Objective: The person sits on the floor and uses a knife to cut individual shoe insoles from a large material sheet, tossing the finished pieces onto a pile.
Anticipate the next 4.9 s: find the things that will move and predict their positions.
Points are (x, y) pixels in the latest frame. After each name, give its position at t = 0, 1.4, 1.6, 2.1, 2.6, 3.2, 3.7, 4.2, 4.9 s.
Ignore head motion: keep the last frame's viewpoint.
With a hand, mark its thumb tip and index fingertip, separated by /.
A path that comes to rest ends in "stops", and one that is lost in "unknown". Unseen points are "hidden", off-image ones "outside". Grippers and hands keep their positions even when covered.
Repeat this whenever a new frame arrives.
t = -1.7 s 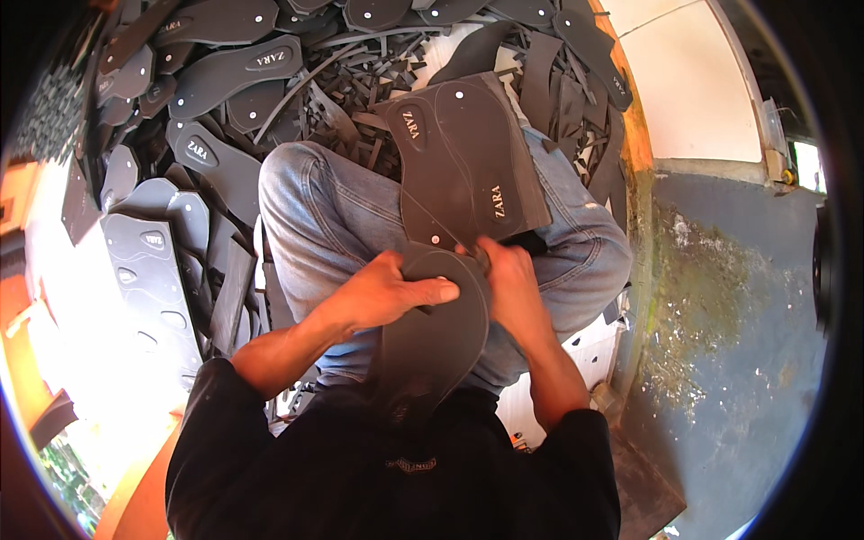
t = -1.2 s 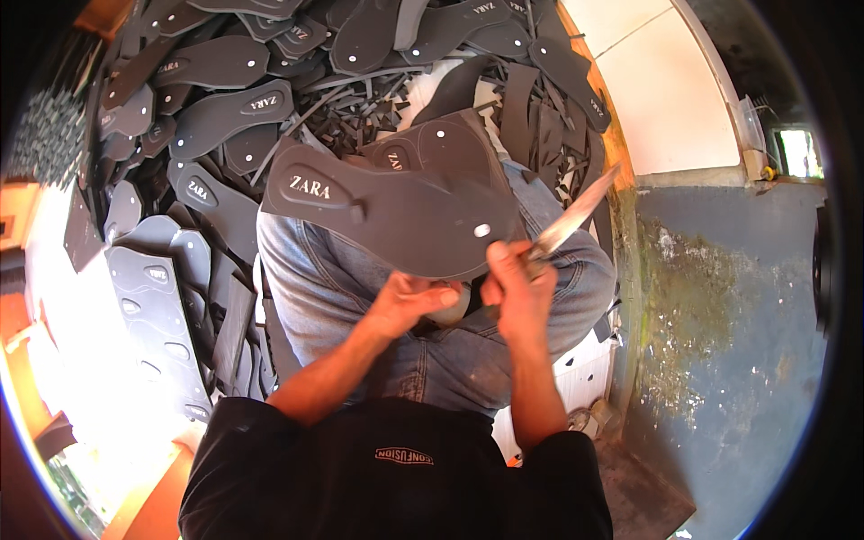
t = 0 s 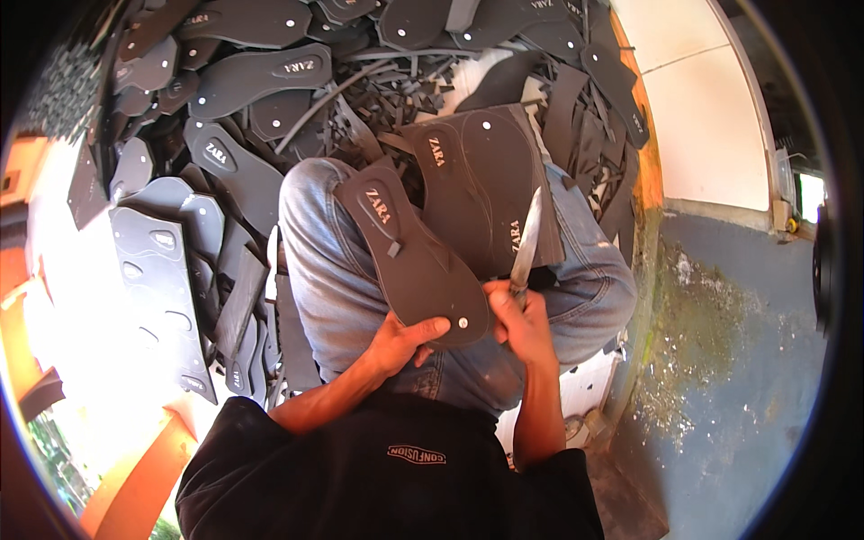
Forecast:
long-bladed knife: (527, 243) (536, 203) (609, 233) (533, 347) (509, 306) (531, 284) (554, 254) (577, 276) (522, 278)
black ZARA insole: (413, 256) (429, 340) (419, 229) (453, 262) (429, 272) hidden hidden hidden hidden
black ZARA insole material sheet: (479, 186) (479, 186) (479, 186) (479, 186) (479, 186) (479, 186) (484, 202) (465, 194) (459, 225)
left hand: (444, 320)/(447, 311) (440, 228)/(451, 251) (479, 260)/(483, 256) (503, 298)/(503, 295) (482, 320)/(482, 308) (355, 23)/(364, 25) (459, 239)/(460, 221) (424, 228)/(434, 217) (447, 284)/(449, 271)
right hand: (489, 293)/(486, 302) (502, 252)/(500, 268) (534, 250)/(527, 264) (521, 341)/(529, 361) (503, 316)/(509, 321) (516, 301)/(521, 315) (518, 271)/(505, 276) (541, 288)/(523, 282) (486, 310)/(487, 314)

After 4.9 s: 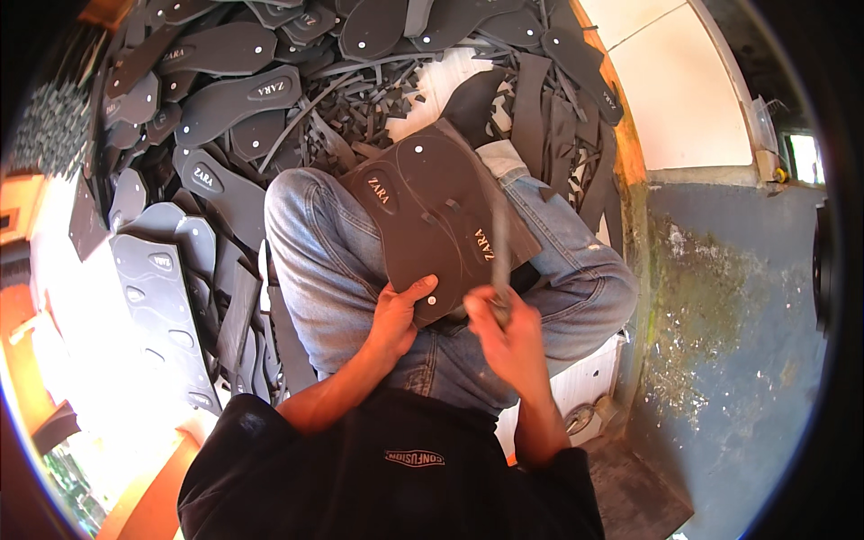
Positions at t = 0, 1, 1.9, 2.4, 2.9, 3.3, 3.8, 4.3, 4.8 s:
long-bladed knife: (501, 263) (489, 325) (484, 316) (480, 303) (474, 291) hidden hidden hidden hidden
black ZARA insole material sheet: (435, 219) (435, 205) (424, 205) (425, 203) (420, 202) (416, 202) (414, 201) stops
left hand: (431, 278)/(433, 266) (423, 262)/(426, 266) (426, 269)/(433, 272) (425, 267)/(434, 271) (420, 269)/(431, 273) (412, 274)/(424, 277) stops
right hand: (467, 298)/(471, 304) (475, 343)/(488, 361) (477, 328)/(483, 343) (472, 312)/(477, 322) (464, 294)/(468, 298) (452, 282)/(457, 267) (448, 255)/(448, 231) (446, 243)/(445, 224) (431, 233)/(430, 219)

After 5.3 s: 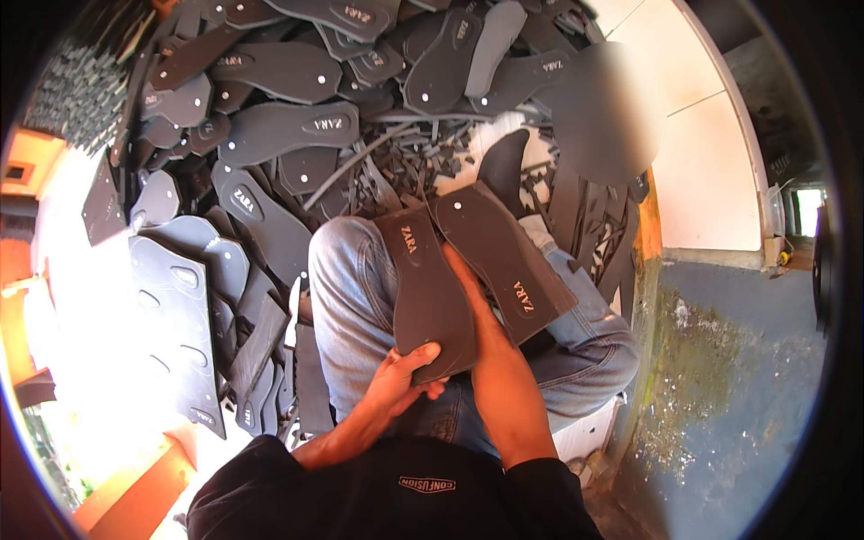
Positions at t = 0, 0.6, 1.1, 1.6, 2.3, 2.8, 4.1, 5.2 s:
long-bladed knife: hidden (567, 234) (513, 380) (492, 373) (608, 303) (587, 350) (521, 335) (496, 380)
black ZARA insole: (429, 297) (406, 325) (418, 380) (428, 394) (436, 323) (467, 302) (429, 347) (436, 399)
left hand: (430, 347)/(438, 353) (291, 294)/(332, 292) (433, 294)/(432, 295) (455, 328)/(448, 327) (477, 326)/(483, 315) (498, 327)/(499, 317) (427, 338)/(433, 330) (464, 346)/(468, 334)
right hand: (441, 246)/(440, 239) (512, 286)/(511, 287) (497, 375)/(508, 392) (479, 363)/(492, 381) (555, 306)/(542, 316) (537, 360)/(529, 376) (479, 381)/(488, 390) (488, 378)/(501, 394)

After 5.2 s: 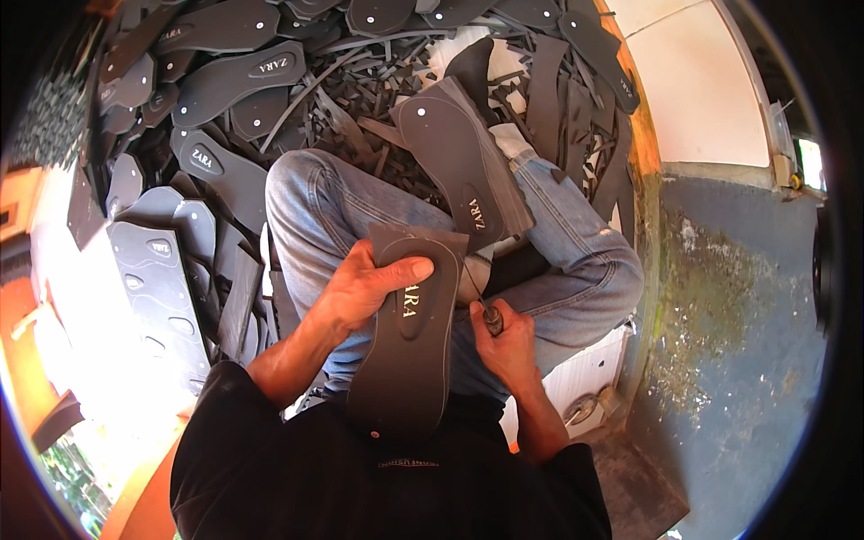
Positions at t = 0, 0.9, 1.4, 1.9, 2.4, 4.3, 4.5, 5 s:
long-bladed knife: (486, 308) (634, 216) (538, 276) (528, 269) (526, 238) (527, 258) (545, 229) (568, 228)
black ZARA insole: (408, 331) (448, 194) (452, 194) (452, 200) (438, 234) outside outside outside
black ZARA insole material sheet: (463, 162) (463, 162) (463, 162) (463, 162) (463, 162) (463, 162) (463, 162) (490, 167)
left hand: (432, 265)/(440, 254) (484, 245)/(485, 241) (501, 193)/(503, 206) (498, 207)/(500, 217) (481, 262)/(486, 267) (321, 25)/(345, 47) (313, 17)/(334, 20) (395, 190)/(388, 164)
right hand: (476, 307)/(492, 325) (555, 229)/(551, 244) (526, 277)/(534, 303) (519, 279)/(524, 300) (514, 241)/(518, 243) (507, 271)/(514, 290) (517, 255)/(510, 277) (511, 230)/(519, 246)

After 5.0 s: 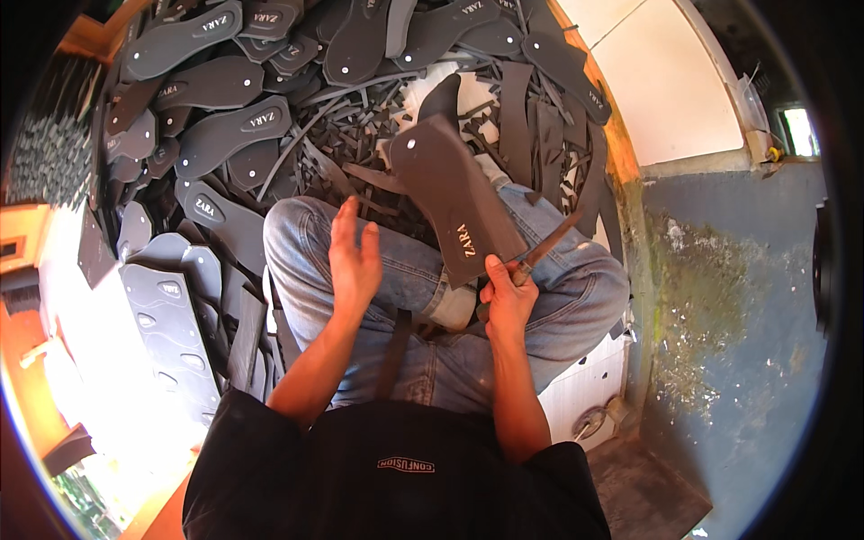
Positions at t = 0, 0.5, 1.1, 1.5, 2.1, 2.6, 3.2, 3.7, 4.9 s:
long-bladed knife: (545, 246) (519, 359) (510, 379) (509, 381) (496, 369) (487, 353) hidden hidden hidden
black ZARA insole material sheet: (452, 200) (404, 258) (415, 277) (410, 277) (398, 272) (396, 270) (391, 271) (389, 272) (360, 295)
left hand: (379, 227)/(371, 203) (416, 278)/(424, 275) (425, 299)/(432, 293) (422, 302)/(428, 295) (417, 314)/(417, 302) (418, 312)/(418, 301) (419, 313)/(420, 304) (418, 318)/(420, 308) (396, 348)/(398, 336)
right hand: (490, 254)/(500, 269) (499, 352)/(513, 369) (497, 378)/(512, 390) (497, 381)/(510, 388) (487, 367)/(496, 377) (480, 355)/(486, 360) (439, 323)/(447, 301) (433, 319)/(437, 289) (420, 241)/(415, 224)

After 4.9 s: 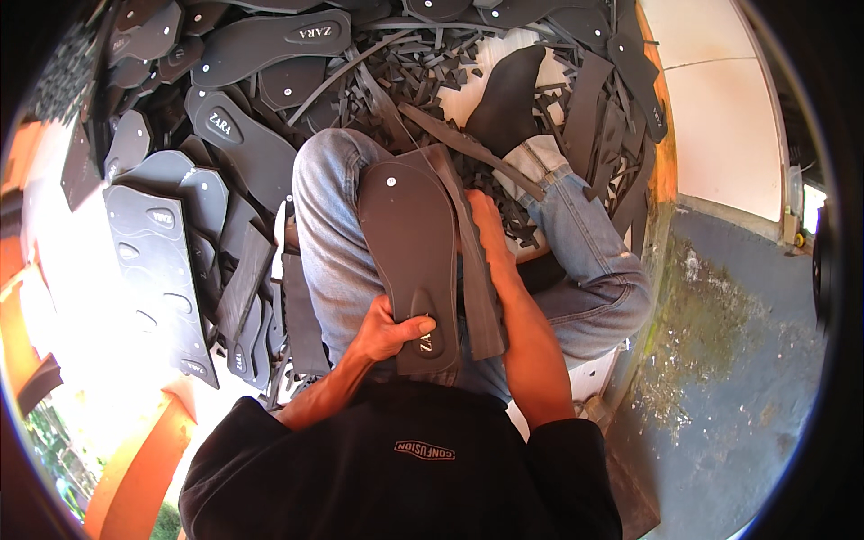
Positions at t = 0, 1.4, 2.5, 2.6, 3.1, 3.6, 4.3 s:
long-bladed knife: hidden (505, 316) (621, 254) (577, 286) (549, 289) (538, 272) (535, 321)
black ZARA insole material sheet: (413, 263) (438, 323) (486, 205) (486, 200) (502, 196) (482, 204) (467, 245)
left hand: (429, 322)/(432, 309) (449, 264)/(455, 256) (530, 238)/(534, 249) (534, 225)/(537, 240) (544, 216)/(548, 235) (531, 237)/(531, 248) (499, 295)/(498, 295)
right hand: (462, 206)/(458, 187) (500, 316)/(512, 327) (574, 262)/(562, 278) (563, 271)/(560, 292) (541, 284)/(542, 307) (529, 268)/(530, 284) (524, 331)/(526, 346)

